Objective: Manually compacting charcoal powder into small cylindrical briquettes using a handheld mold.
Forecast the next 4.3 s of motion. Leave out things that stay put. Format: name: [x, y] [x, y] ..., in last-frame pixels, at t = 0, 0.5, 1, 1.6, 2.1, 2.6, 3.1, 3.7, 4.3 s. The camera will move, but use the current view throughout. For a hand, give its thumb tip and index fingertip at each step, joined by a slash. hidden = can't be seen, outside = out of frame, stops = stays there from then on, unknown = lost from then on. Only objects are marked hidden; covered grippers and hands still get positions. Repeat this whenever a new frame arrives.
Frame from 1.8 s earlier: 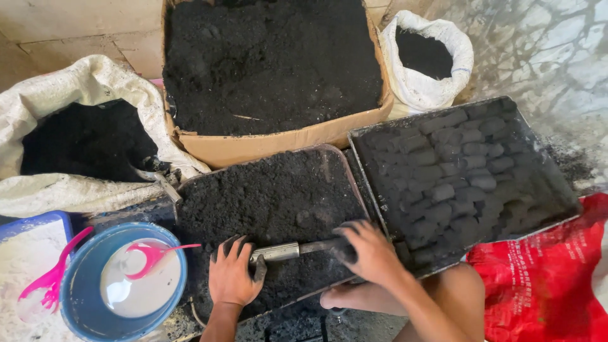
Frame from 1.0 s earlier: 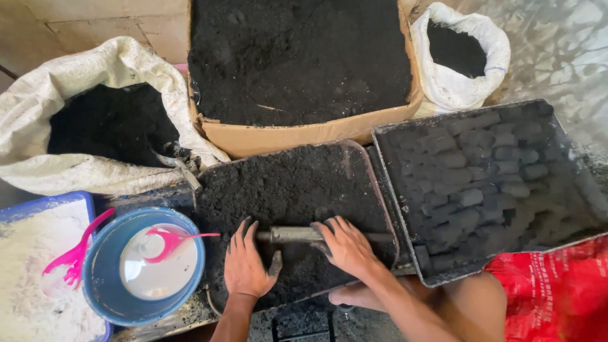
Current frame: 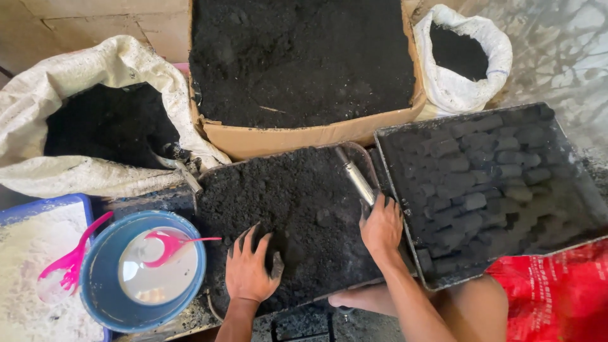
pile of damp charcoal mixture: [283, 217] [287, 213] [263, 205] [253, 204] [250, 205] [251, 222] [241, 227] [247, 243] [248, 230]
left hand: [281, 257]/[271, 234] [279, 255]/[270, 235] [277, 252]/[265, 231] [276, 251]/[263, 232] [278, 253]/[262, 229] [284, 279]/[255, 244] [261, 281]/[233, 238] [270, 284]/[225, 249] [254, 279]/[230, 245]
right hand: [365, 215]/[380, 197] [330, 212]/[339, 193] [283, 220]/[283, 197] [282, 236]/[281, 211] [272, 295]/[284, 221] [291, 256]/[272, 233] [257, 291]/[264, 215] [272, 298]/[274, 225] [280, 263]/[268, 223]

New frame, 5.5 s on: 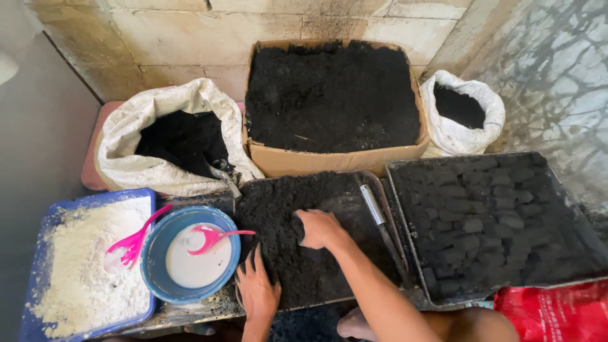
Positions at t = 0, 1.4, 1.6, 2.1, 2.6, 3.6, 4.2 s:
left hand: [277, 279]/[258, 246] [277, 284]/[252, 248] [278, 284]/[252, 251] [277, 283]/[252, 253] [277, 284]/[251, 252] [275, 284]/[257, 261] [305, 264]/[272, 238]
right hand: [298, 243]/[296, 211] [289, 275]/[303, 219] [292, 284]/[300, 229] [303, 272]/[303, 238] [308, 286]/[326, 235] [310, 275]/[324, 238] [313, 279]/[325, 238]

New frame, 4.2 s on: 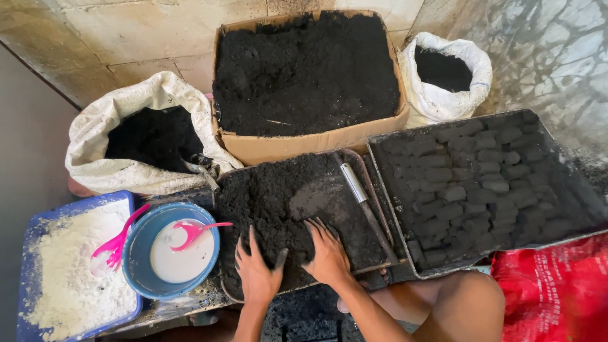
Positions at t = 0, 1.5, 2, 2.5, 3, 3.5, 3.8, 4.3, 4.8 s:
pile of damp charcoal mixture: [266, 215] [274, 222] [277, 224] [278, 224] [273, 226] [273, 215] [264, 218] [263, 207] [252, 206]
left hand: [285, 249]/[250, 226] [259, 208]/[261, 222] [262, 213]/[260, 207] [256, 222]/[255, 196] [292, 263]/[261, 217] [267, 252]/[262, 216] [269, 243]/[254, 217] [265, 238]/[257, 219] [274, 234]/[259, 220]
right hand: [298, 263]/[307, 221] [299, 261]/[307, 222] [298, 261]/[308, 223] [298, 259]/[308, 221] [300, 257]/[305, 229] [286, 264]/[300, 216] [284, 250]/[285, 216] [282, 215]/[279, 194] [278, 210]/[273, 181]

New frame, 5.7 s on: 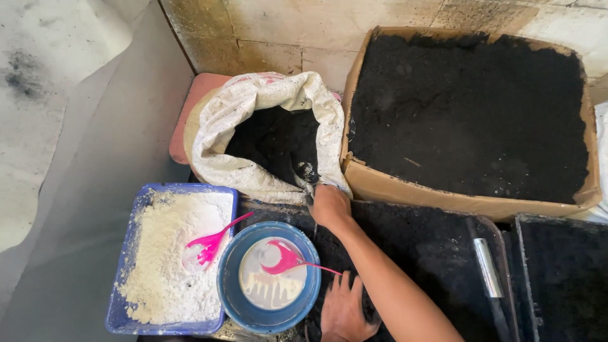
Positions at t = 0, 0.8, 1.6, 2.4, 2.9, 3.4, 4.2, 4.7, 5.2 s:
metal scoop: [307, 181] [302, 176] [292, 161] [305, 175] [293, 165] [356, 193] [407, 273] [407, 280] [415, 281]
left hand: [378, 318]/[363, 284] [373, 317]/[362, 277] [376, 323]/[362, 272] [375, 319]/[362, 278] [376, 315]/[362, 277] [383, 308]/[363, 277] outside/[349, 311] outside/[344, 311] outside/[344, 306]
right hand: [309, 205]/[319, 203] [311, 200]/[314, 180] [297, 184]/[302, 172] [310, 199]/[311, 168] [300, 191]/[309, 167] [372, 229]/[381, 220] [426, 329]/[447, 305] outside/[443, 330] outside

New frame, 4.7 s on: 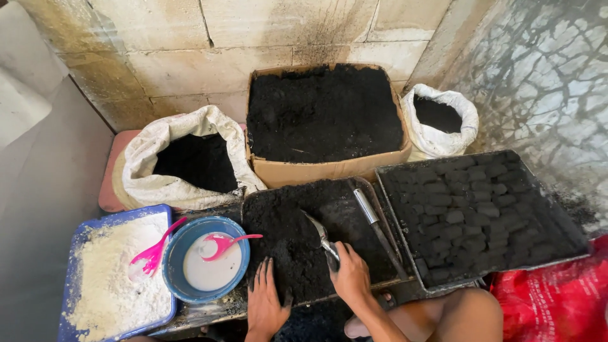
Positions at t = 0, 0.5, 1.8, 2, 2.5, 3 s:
metal scoop: [320, 233] [321, 227] [199, 176] stops
left hand: [293, 289]/[271, 258] [294, 281]/[268, 252] [297, 286]/[275, 243] [301, 285]/[272, 241] [296, 247]/[280, 225] [306, 258]/[297, 233]
right hand: [332, 267]/[337, 243] [333, 263]/[333, 245] [201, 174]/[200, 172] [258, 197]/[257, 191] [302, 251]/[298, 229] [320, 262]/[307, 234]

